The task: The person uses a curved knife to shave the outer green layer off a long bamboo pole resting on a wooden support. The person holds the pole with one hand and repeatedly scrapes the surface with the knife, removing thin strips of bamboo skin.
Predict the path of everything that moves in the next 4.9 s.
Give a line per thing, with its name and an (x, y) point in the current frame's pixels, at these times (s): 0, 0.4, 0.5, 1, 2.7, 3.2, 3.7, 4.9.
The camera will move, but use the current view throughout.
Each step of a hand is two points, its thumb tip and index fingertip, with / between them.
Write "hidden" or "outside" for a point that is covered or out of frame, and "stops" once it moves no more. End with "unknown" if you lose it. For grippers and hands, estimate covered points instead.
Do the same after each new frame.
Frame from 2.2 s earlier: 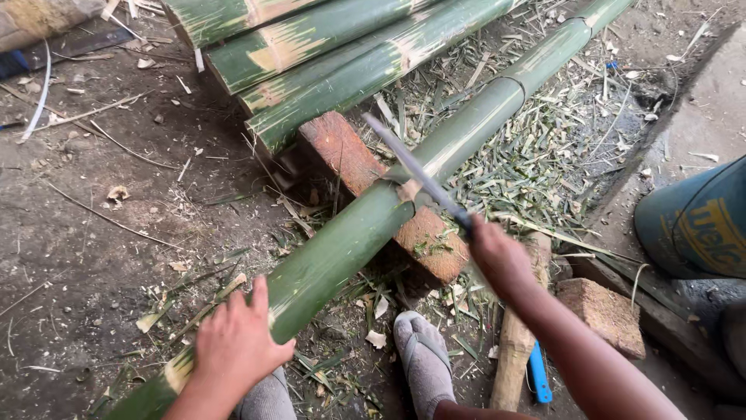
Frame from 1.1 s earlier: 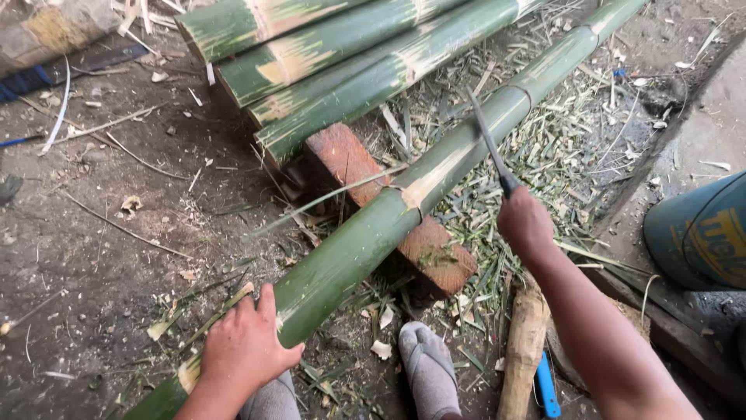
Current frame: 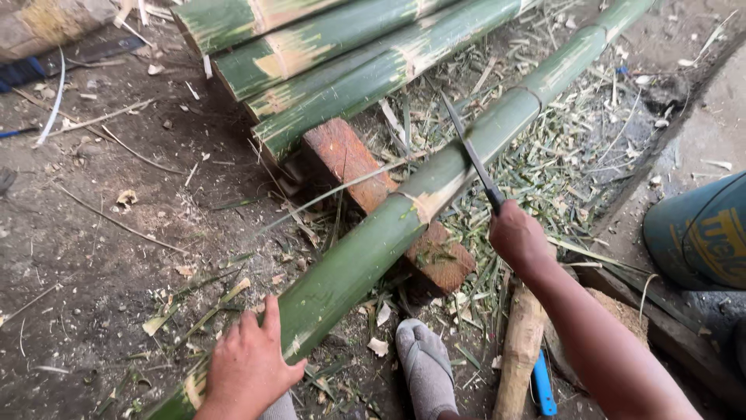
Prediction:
curved knife with dark handle: (476, 161) (457, 173) (438, 215) (363, 272) (434, 205) (412, 195) (424, 222) (457, 203)
long green bamboo pole: (414, 204) (420, 205) (423, 206) (425, 210) (412, 208) (411, 210) (412, 214) (424, 215)
left hand: (304, 362)/(266, 295) (309, 366)/(271, 305) (309, 371)/(275, 307) (311, 370)/(289, 311) (303, 367)/(268, 302) (300, 370)/(266, 301) (296, 376)/(268, 306) (314, 384)/(283, 310)
right hand: (498, 239)/(505, 234) (480, 254)/(495, 257) (468, 254)/(484, 258) (459, 276)/(467, 275) (480, 244)/(494, 245) (457, 261)/(467, 267) (478, 271)/(493, 268) (482, 272)/(492, 266)

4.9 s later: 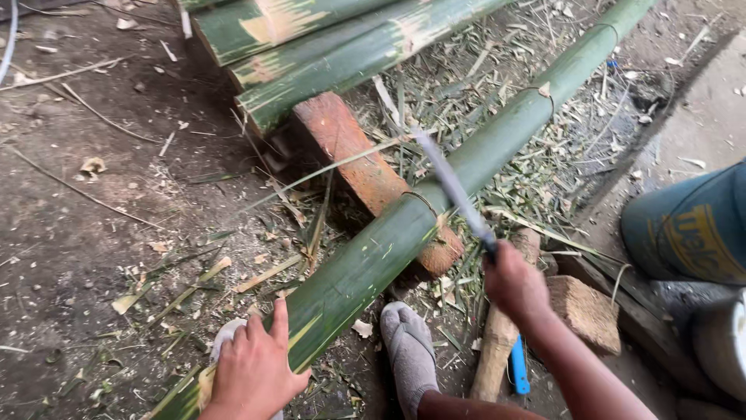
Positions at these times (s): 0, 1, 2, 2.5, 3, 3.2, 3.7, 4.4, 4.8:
curved knife with dark handle: (457, 192) (454, 191) (488, 180) (396, 226) (395, 223) (453, 197) (377, 239) (514, 172) (470, 202)
left hand: (305, 375)/(274, 297) (311, 370)/(281, 295) (306, 368)/(287, 304) (302, 347)/(269, 284) (299, 350)/(267, 291) stops
right hand: (479, 264)/(489, 258) (486, 244)/(495, 244) (498, 236)/(512, 238) (457, 274)/(469, 278) (466, 259)/(475, 261) (472, 251)/(483, 258) (459, 255)/(470, 262) (506, 229)/(521, 233) (490, 267)/(507, 253)

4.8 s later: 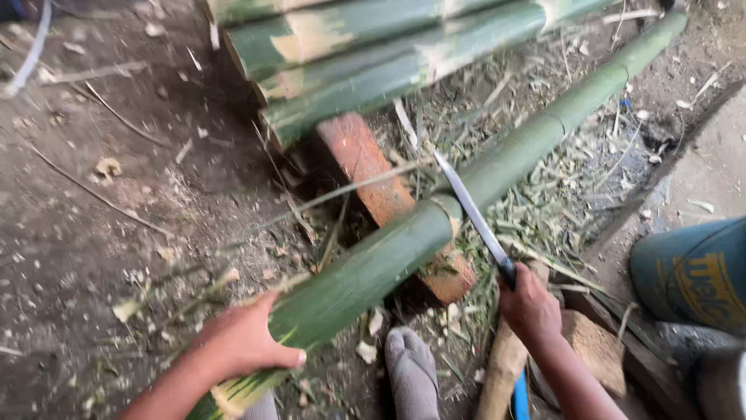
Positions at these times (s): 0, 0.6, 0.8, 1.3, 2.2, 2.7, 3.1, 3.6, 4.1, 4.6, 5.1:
curved knife with dark handle: (476, 217) (372, 289) (509, 195) (468, 208) (483, 197) (421, 236) (382, 251) (385, 248) (517, 185) (432, 218) (376, 260)
left hand: (293, 359)/(273, 300) (305, 370)/(272, 301) (305, 370)/(271, 299) (300, 367)/(271, 301) (287, 326)/(281, 311) (302, 364)/(270, 287) (302, 364)/(274, 285) (305, 366)/(280, 290) (303, 361)/(273, 288) (306, 367)/(284, 292) (306, 359)/(283, 283)
right hand: (492, 283)/(509, 271) (463, 293)/(474, 300) (494, 261)/(505, 266) (481, 267)/(492, 275) (491, 249)/(504, 256) (457, 280)/(464, 280) (454, 281)/(464, 285) (463, 275)/(476, 275) (503, 247)/(516, 253) (471, 265)/(481, 269) (467, 278)/(478, 284)

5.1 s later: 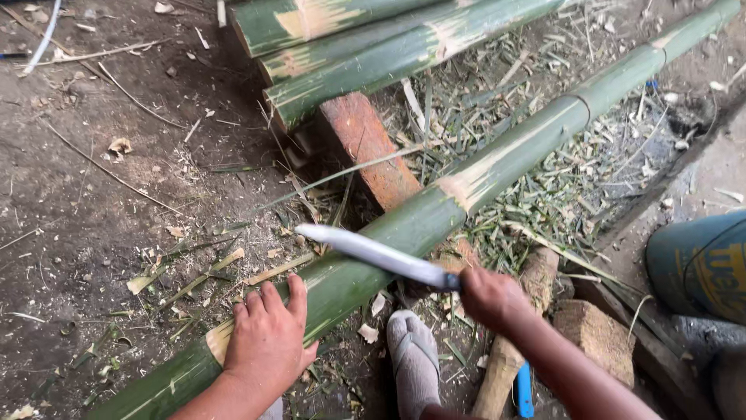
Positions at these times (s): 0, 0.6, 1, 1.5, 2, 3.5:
curved knife with dark handle: (385, 258) (399, 219) (389, 222) (474, 176) (483, 196) (457, 198)
long green bamboo pole: (449, 201) (437, 200) (433, 196) (438, 193) (457, 199) (463, 191)
left hand: (311, 351)/(290, 276) (297, 336)/(274, 271) (294, 333)/(274, 267) (288, 331)/(277, 265) (307, 343)/(288, 272) (280, 353)/(270, 254)
right hand: (475, 277)/(487, 284) (472, 262)/(481, 266) (475, 257)/(485, 264) (482, 245)/(491, 248) (497, 254)/(509, 266) (493, 270)/(507, 243)

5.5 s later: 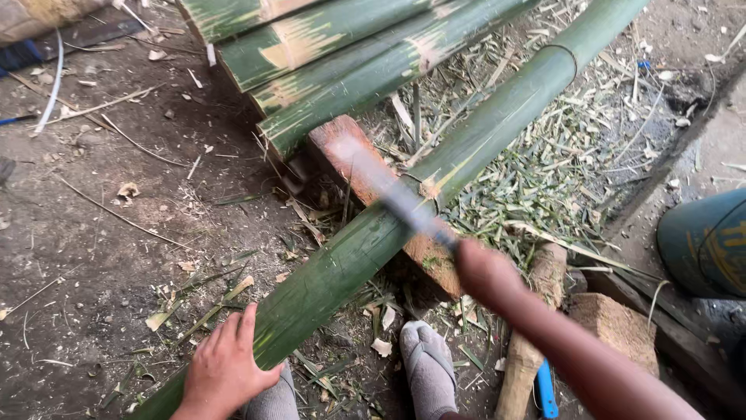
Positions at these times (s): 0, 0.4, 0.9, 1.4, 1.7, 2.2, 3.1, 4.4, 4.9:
curved knife with dark handle: (402, 201) (380, 205) (360, 258) (491, 135) (645, 160) (490, 169) (429, 203) (440, 213) (366, 291)
long green bamboo pole: (417, 195) (419, 188) (421, 190) (430, 193) (429, 193) (435, 198) (436, 202) (437, 205) (441, 200)
left hand: (279, 366)/(250, 298) (282, 358)/(252, 297) (285, 359)/(255, 299) (290, 364)/(262, 298) (286, 366)/(259, 302) (298, 375)/(269, 307) (298, 378)/(268, 310) (298, 357)/(266, 297) (300, 361)/(271, 294)
right hand: (465, 262)/(473, 258) (452, 258)/(459, 260) (451, 272)/(456, 266) (512, 213)/(525, 212) (593, 198)/(606, 206) (517, 245)/(526, 243) (490, 261)/(504, 269) (503, 259)/(509, 261) (453, 287)/(457, 282)

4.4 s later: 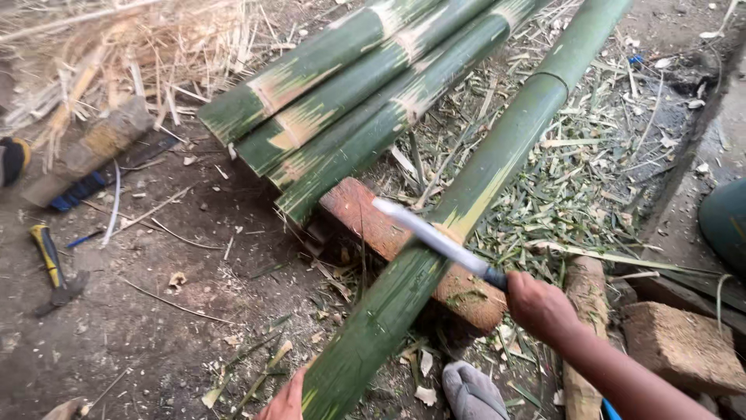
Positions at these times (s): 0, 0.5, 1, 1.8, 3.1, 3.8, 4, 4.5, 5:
curved knife with dark handle: (443, 244) (383, 333) (441, 218) (481, 177) (420, 259) (397, 322) (494, 182) (451, 210) (522, 213)
long green bamboo pole: (438, 237) (441, 231) (440, 232) (447, 221) (456, 240) stops
left hand: (327, 410)/(291, 353) (330, 414)/(294, 349) (327, 414)/(296, 352) (327, 406)/(296, 346) (331, 401)/(316, 353) (337, 399)/(317, 348) (335, 410)/(314, 350) (322, 402)/(309, 346) (326, 408)/(302, 343)
right hand: (514, 280)/(521, 280) (467, 316)/(470, 311) (501, 276)/(512, 284) (530, 229)/(538, 239) (491, 296)/(499, 297) (483, 318)/(489, 311) (524, 250)/(533, 256) (511, 263)/(522, 268) (575, 264)/(587, 262)

